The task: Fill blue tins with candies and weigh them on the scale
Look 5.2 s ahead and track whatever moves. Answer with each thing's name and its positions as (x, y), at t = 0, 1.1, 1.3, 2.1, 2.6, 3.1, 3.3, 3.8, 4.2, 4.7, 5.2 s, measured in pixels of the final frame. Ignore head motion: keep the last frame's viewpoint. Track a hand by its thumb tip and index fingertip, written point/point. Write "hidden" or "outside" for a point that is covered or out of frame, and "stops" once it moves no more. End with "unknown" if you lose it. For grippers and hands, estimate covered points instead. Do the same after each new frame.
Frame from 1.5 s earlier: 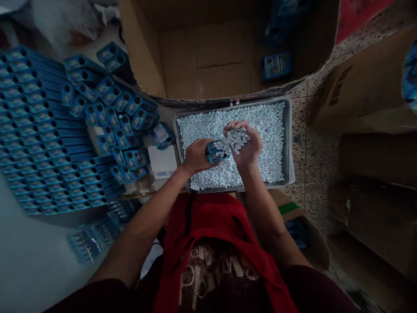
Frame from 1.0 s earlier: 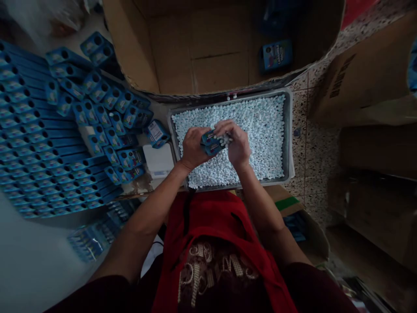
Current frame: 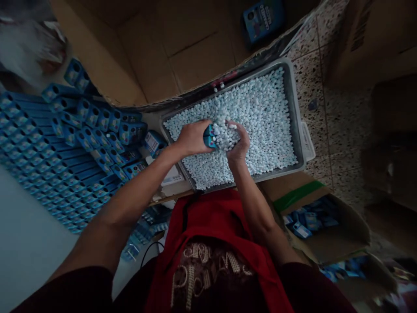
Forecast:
pair of blue candy tins: (212, 136) (205, 147) (206, 148) (192, 152) (192, 151) (195, 151) (207, 151) (212, 156) (153, 210) (141, 198) (134, 175)
left hand: (212, 149)/(213, 131) (215, 154)/(201, 134) (215, 155)/(202, 136) (203, 166)/(192, 143) (204, 157)/(192, 141) (206, 163)/(194, 139) (216, 164)/(204, 142) (221, 173)/(209, 146) (166, 213)/(149, 203) (153, 198)/(141, 193) (147, 175)/(131, 171)
right hand: (239, 125)/(228, 125) (241, 144)/(219, 142) (252, 144)/(244, 143) (211, 139)/(213, 133) (205, 152)/(190, 142) (230, 156)/(229, 151) (233, 153)/(235, 143) (213, 166)/(218, 142) (176, 200)/(154, 191) (163, 159)/(163, 134) (162, 145)/(160, 123)

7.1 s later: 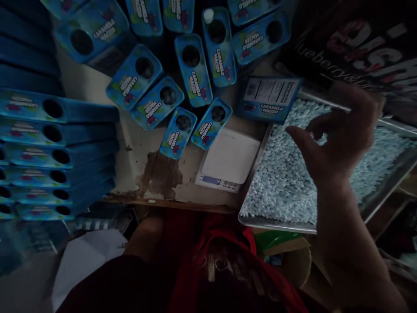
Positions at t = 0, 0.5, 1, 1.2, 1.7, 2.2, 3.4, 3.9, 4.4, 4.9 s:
blue candy tin: (211, 123) (211, 123) (211, 123) (207, 128) (282, 131) (261, 172) (223, 175) stops
white digital scale: (228, 160) (228, 160) (228, 160) (228, 160) (226, 168) (218, 158) (215, 171) stops

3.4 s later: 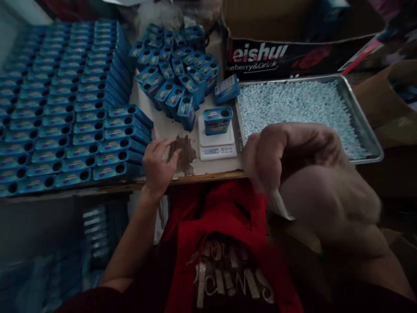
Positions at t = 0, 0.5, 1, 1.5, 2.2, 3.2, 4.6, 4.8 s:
left hand: (179, 147)/(177, 139) (183, 153)/(183, 148) (185, 153)/(184, 149) (185, 153)/(187, 151) stops

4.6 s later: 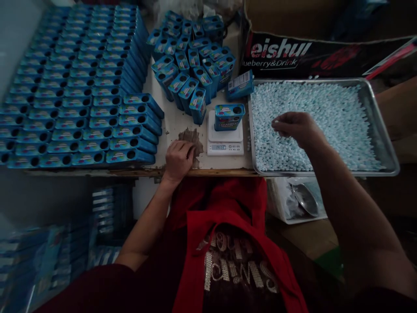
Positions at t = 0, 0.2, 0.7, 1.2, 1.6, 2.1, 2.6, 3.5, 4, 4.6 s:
blue candy tin: (229, 116) (229, 116) (229, 116) (229, 116) (229, 116) (229, 116) (229, 116) (229, 116) (231, 117) (221, 100)
left hand: (192, 147)/(195, 147) (192, 147)/(195, 147) (193, 148)/(196, 147) (193, 148)/(196, 148) (193, 147)/(196, 147) (192, 148)/(195, 148) (192, 148)/(195, 148) (191, 148)/(194, 148) (223, 106)/(222, 107) (221, 107)/(224, 90)
right hand: (270, 126)/(273, 125) (256, 118)/(258, 113) (233, 115)/(231, 112) (266, 134)/(261, 123) (279, 128)/(279, 125) (235, 97)/(242, 94) (243, 103)/(244, 99) (264, 121)/(268, 121) (257, 105)/(259, 104) (263, 96)/(264, 96)

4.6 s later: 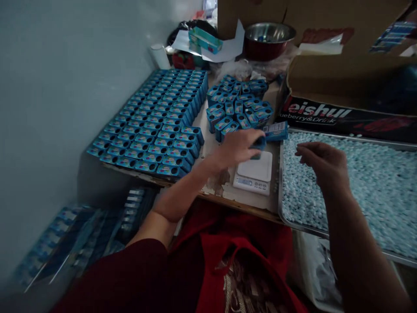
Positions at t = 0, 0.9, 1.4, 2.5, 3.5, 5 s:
blue candy tin: (257, 144) (190, 124) stops
blue candy tin: hidden (234, 141) (252, 142) (255, 152) stops
left hand: (254, 148)/(260, 136) (212, 128)/(213, 100) (226, 134)/(222, 108) (219, 164)/(227, 153) (225, 166)/(231, 160) (236, 151)/(232, 140)
right hand: (296, 148)/(297, 148) (246, 141)/(236, 136) (256, 143)/(260, 143) (309, 172)/(317, 176) (268, 149)/(264, 145) (268, 146)/(265, 144)

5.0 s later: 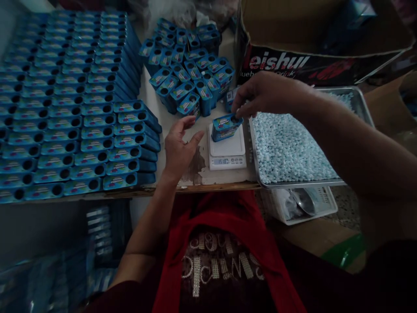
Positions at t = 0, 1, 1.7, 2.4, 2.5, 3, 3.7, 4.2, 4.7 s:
blue candy tin: (225, 127) (227, 125) (257, 115) (234, 125) (229, 127) (230, 130) (231, 131) (231, 128) (233, 132)
left hand: (203, 131)/(195, 119) (227, 135)/(213, 107) (256, 126)/(264, 120) (241, 132)/(230, 116) (238, 136)/(225, 120) (228, 138)/(216, 115) (229, 131)/(214, 113) (234, 141)/(222, 120) (227, 137)/(234, 126)
right hand: (237, 117)/(234, 115) (272, 130)/(271, 125) (284, 102)/(269, 117) (271, 113)/(271, 107) (261, 109)/(260, 104) (233, 128)/(228, 118) (275, 94)/(271, 108) (268, 98)/(266, 106) (243, 127)/(246, 125)

